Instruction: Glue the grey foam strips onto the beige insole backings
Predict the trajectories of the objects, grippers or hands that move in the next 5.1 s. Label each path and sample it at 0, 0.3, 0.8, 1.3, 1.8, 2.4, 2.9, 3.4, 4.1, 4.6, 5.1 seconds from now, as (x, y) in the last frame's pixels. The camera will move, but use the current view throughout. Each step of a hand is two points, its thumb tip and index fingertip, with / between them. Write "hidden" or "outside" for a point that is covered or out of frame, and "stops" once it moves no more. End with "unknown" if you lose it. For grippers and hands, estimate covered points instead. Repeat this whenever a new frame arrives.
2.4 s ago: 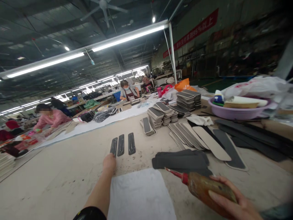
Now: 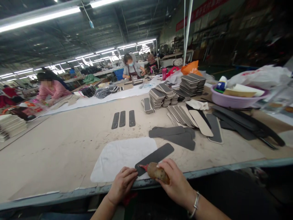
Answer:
glue squeeze bottle with red nozzle: (156, 172) (174, 162) (178, 163) (175, 167) (183, 161) (158, 173) (169, 175) (193, 153) (191, 153) (181, 166) (185, 162)
right hand: (162, 178)/(158, 169) (177, 167)/(176, 158) (180, 167)/(181, 158) (177, 173)/(176, 163) (184, 164)/(186, 155) (161, 178)/(158, 170) (171, 178)/(168, 170) (193, 157)/(196, 148) (194, 157)/(194, 148) (184, 171)/(183, 161) (187, 166)/(186, 156)

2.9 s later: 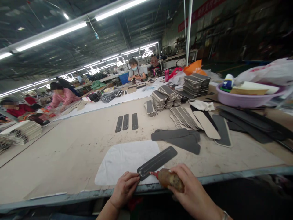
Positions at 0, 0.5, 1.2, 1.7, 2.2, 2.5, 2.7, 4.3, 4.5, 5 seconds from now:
glue squeeze bottle with red nozzle: (169, 180) (195, 157) (194, 157) (182, 170) (187, 166) (189, 160) (183, 165) hidden (191, 153) (201, 146)
grey foam strip: (157, 162) (155, 161) (156, 162) (156, 162) (156, 162) (156, 162) (151, 164) (110, 126) stops
right hand: (172, 183)/(168, 175) (195, 161)/(199, 152) (197, 161)/(196, 152) (185, 176)/(184, 165) (189, 171)/(188, 160) (191, 164)/(192, 155) (186, 170)/(186, 159) unknown

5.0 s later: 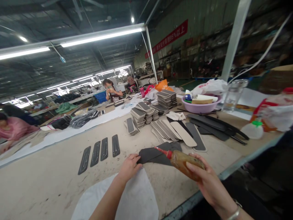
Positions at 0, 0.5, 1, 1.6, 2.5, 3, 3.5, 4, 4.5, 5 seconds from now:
glue squeeze bottle with red nozzle: (185, 163) (186, 165) (165, 198) outside (181, 189) outside (176, 196) outside (166, 215) (178, 181)
grey foam strip: (156, 154) (150, 156) (143, 203) (147, 197) (146, 199) stops
left hand: (141, 164)/(141, 158) (135, 165)/(135, 167) outside outside outside outside outside outside outside outside
right hand: (188, 163)/(191, 155) (190, 165)/(192, 157) (166, 205)/(167, 186) outside (186, 194)/(182, 182) outside (179, 201)/(176, 187) outside outside/(166, 209) (181, 186)/(179, 174)

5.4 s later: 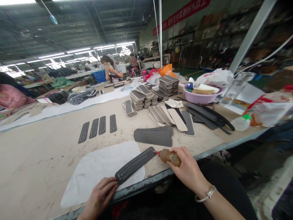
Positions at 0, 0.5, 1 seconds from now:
glue squeeze bottle with red nozzle: (169, 157) (168, 157) (149, 174)
right hand: (172, 161)/(171, 152) (170, 161)/(169, 152) (152, 180)/(150, 169)

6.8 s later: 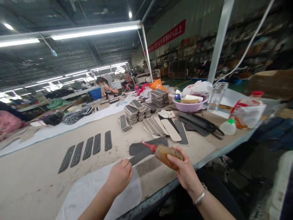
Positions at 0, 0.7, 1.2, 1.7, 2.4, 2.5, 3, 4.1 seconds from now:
glue squeeze bottle with red nozzle: (168, 156) (139, 194) (130, 208) (151, 169) (148, 181) (153, 173) (135, 210) (155, 165)
grey foam strip: (141, 156) (128, 187) (129, 186) (128, 187) (129, 186) (129, 187) (129, 185) hidden
left hand: (130, 168)/(130, 171) outside/(115, 217) outside stops
right hand: (169, 155)/(173, 149) (142, 200)/(140, 186) (137, 211)/(129, 201) (154, 173)/(152, 164) (151, 185)/(147, 176) (155, 177)/(153, 168) (140, 219)/(134, 204) (157, 168)/(156, 159)

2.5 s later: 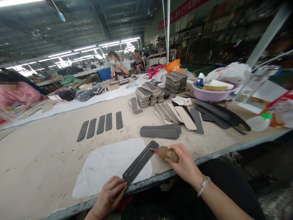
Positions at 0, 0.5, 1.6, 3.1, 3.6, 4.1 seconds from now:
glue squeeze bottle with red nozzle: (167, 155) (150, 182) (170, 148) (146, 180) (162, 163) hidden
grey foam strip: (141, 162) (141, 160) hidden (141, 160) (140, 163) (132, 146)
right hand: (169, 159)/(168, 150) (154, 189)/(150, 177) (172, 151)/(172, 143) (150, 185)/(146, 175) (163, 166)/(164, 155) unknown

